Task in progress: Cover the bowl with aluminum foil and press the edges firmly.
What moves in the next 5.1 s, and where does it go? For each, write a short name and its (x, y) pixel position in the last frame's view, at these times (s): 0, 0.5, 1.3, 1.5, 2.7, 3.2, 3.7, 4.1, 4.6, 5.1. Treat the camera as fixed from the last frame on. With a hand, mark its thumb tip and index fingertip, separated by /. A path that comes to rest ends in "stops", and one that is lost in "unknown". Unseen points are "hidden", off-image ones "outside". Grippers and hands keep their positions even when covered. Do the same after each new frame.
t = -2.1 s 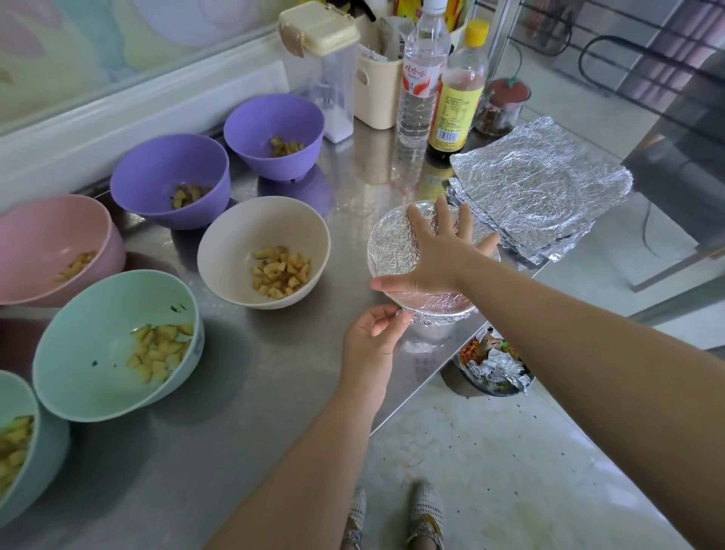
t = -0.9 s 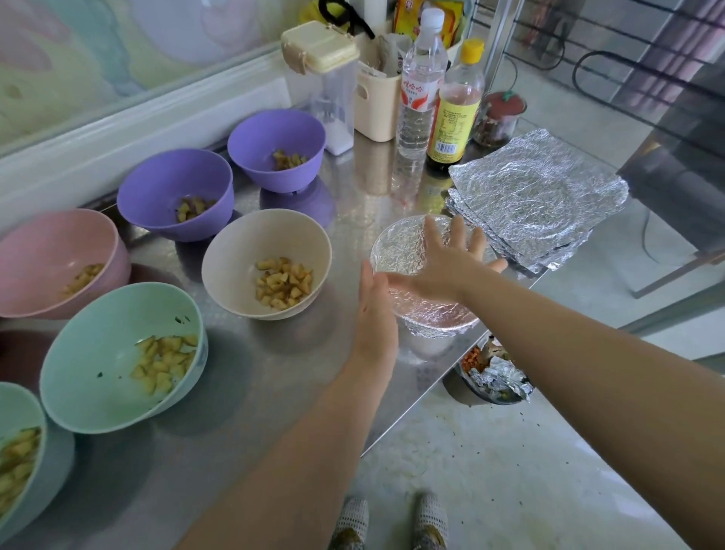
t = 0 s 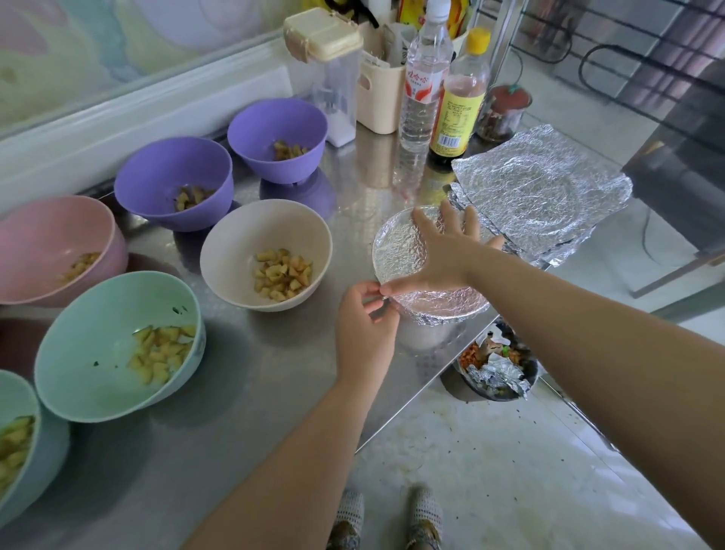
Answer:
left hand: (391, 305)/(382, 291) (386, 301)/(385, 302) (396, 309)/(392, 268) (400, 312)/(389, 289) (405, 341)/(375, 297) (382, 295)/(372, 266) (388, 303)/(385, 292) (380, 296)/(382, 294) (407, 322)/(387, 283) (405, 316)/(402, 313)
right hand: (381, 297)/(413, 211) (379, 296)/(416, 210) (384, 265)/(445, 203) (383, 289)/(413, 198) (380, 292)/(413, 205) (384, 275)/(432, 196) (379, 294)/(415, 206) stops

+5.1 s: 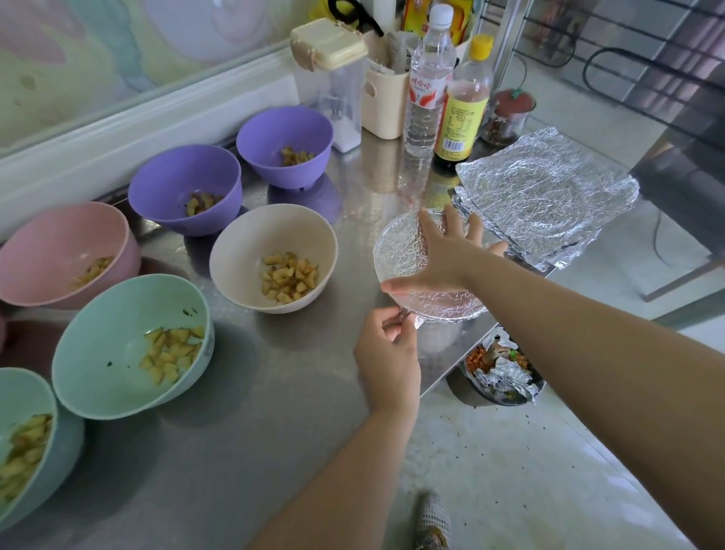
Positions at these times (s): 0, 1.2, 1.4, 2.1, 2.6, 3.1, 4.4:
left hand: (409, 317)/(406, 315) (415, 331)/(418, 305) (437, 329)/(407, 287) (416, 322)/(380, 277) (446, 326)/(367, 283) (448, 337)/(380, 287) (424, 320)/(404, 309)
right hand: (381, 292)/(422, 210) (380, 290)/(422, 214) (379, 288)/(424, 213) (377, 287)/(417, 207) (373, 279)/(428, 208) (377, 280)/(418, 196) (366, 279)/(416, 207)

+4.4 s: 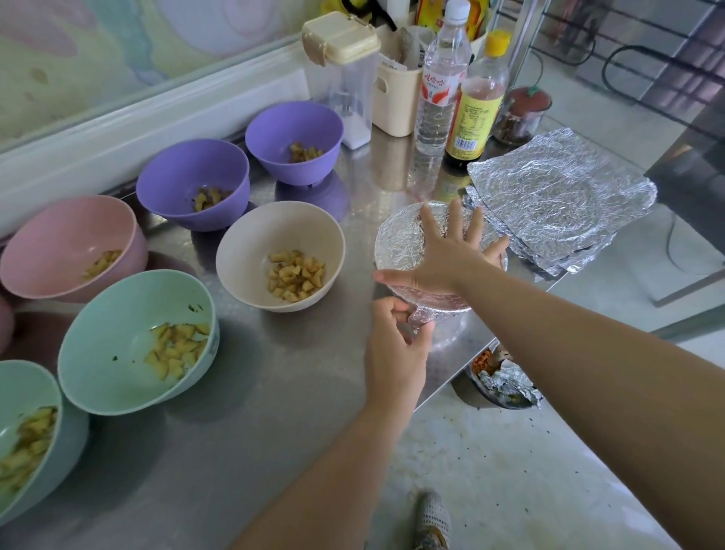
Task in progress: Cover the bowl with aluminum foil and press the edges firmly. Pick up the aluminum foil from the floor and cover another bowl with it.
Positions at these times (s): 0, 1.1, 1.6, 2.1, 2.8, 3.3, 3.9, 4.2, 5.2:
bowl covered with crinkled foil: (438, 257) (438, 259) (439, 259) (441, 258) (444, 257) (426, 245) (392, 188) (403, 185) (403, 185)
right hand: (373, 280)/(426, 207) (372, 280)/(426, 209) (372, 280)/(428, 209) (371, 282)/(428, 207) (492, 266)/(509, 264) (470, 273)/(473, 269) (421, 228)/(415, 218) (484, 255)/(478, 246) outside

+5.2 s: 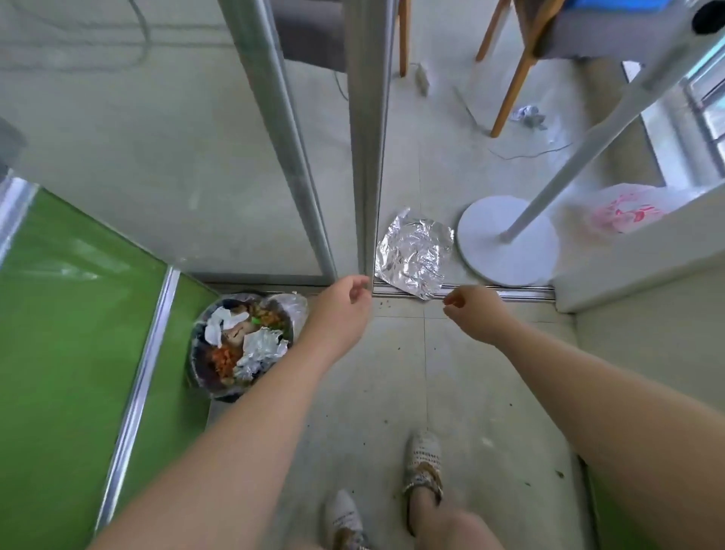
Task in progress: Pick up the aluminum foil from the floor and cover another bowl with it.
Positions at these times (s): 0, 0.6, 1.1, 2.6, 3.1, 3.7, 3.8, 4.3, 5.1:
smooth aluminum foil sheet: (413, 253) (413, 253) (411, 257) (203, 356) hidden hidden hidden hidden hidden
left hand: (367, 291)/(371, 281) (376, 291)/(380, 286) (377, 290)/(381, 285) (52, 425)/(73, 395) unknown
right hand: (448, 311)/(443, 308) (416, 315)/(412, 304) (424, 309)/(418, 296) (55, 356)/(48, 316) unknown

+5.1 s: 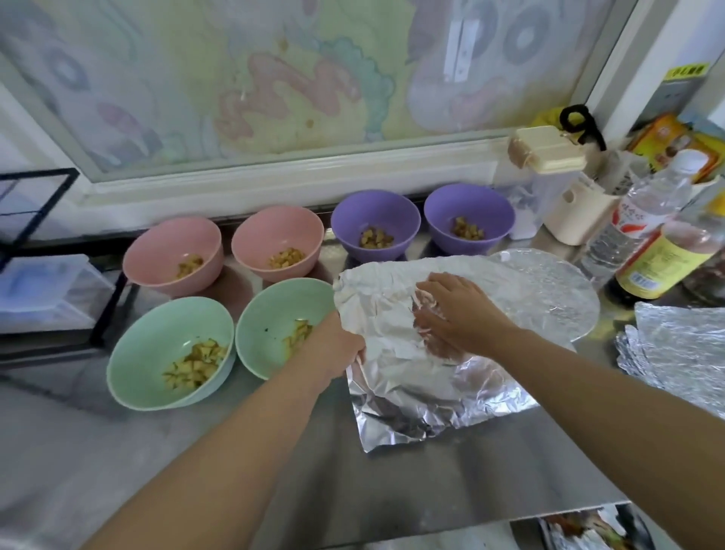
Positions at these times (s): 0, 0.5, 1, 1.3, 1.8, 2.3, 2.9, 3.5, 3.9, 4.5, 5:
cream plastic bowl: (419, 335) (421, 372) (436, 428) (428, 429) (448, 436) (449, 428) (445, 411) (442, 411) (444, 414) (448, 416) (457, 400)
smooth aluminum foil sheet: (431, 346) (435, 390) (457, 437) (446, 443) (449, 442) (447, 444) (444, 427) (442, 431) (443, 433) (448, 432) (457, 418)
left hand: (360, 350)/(364, 335) (355, 384)/(360, 375) (366, 415)/(369, 412) (351, 411)/(357, 399) (455, 408)/(451, 362) (427, 391)/(420, 356) (401, 366)/(404, 347) (440, 357)/(444, 333) (415, 344)/(428, 352) (412, 344)/(426, 355) (447, 345)/(456, 324)
right hand: (417, 315)/(421, 290) (421, 325)/(431, 330) (447, 374)/(460, 347) (443, 419)/(456, 363) (463, 417)/(464, 369) (492, 397)/(491, 369) (500, 374)/(479, 381) (458, 366)/(452, 342) (468, 346)/(453, 340) (461, 331)/(476, 367) (486, 371)/(484, 352)

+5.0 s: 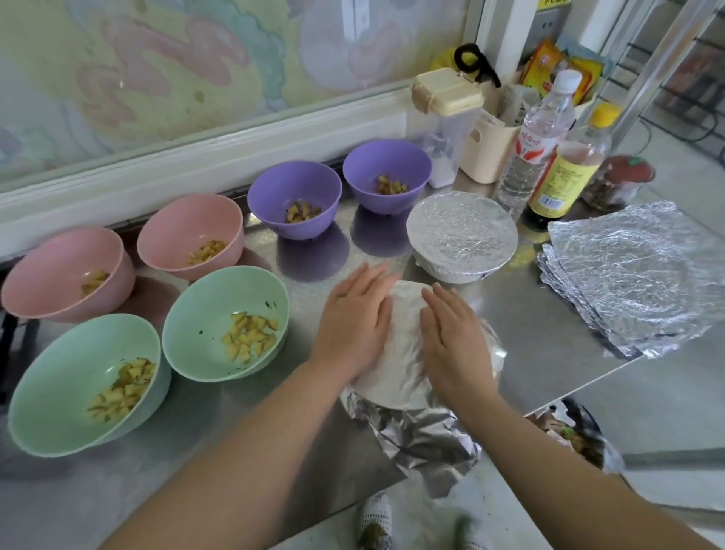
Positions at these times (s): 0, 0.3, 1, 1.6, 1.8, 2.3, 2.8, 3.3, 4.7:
cream plastic bowl: (408, 349) (407, 349) (397, 352) (386, 359) (392, 361) (391, 360) (387, 362) (392, 363) (394, 369)
smooth aluminum foil sheet: (410, 365) (407, 362) (399, 357) (386, 360) (392, 362) (391, 360) (387, 362) (392, 363) (394, 369)
left hand: (386, 299)/(393, 277) (390, 299)/(398, 283) (359, 295)/(361, 271) (366, 291)/(383, 289) (349, 304)/(365, 300) (354, 297)/(363, 278) (352, 307)/(367, 297) (351, 310)/(369, 308) (360, 304)/(375, 322)
right hand: (426, 314)/(424, 297) (449, 312)/(439, 295) (447, 275)/(431, 278) (443, 321)/(427, 308) (429, 307)/(414, 324) (423, 306)/(415, 291) (437, 317)/(416, 307) (420, 297)/(408, 290) (393, 297)/(378, 306)

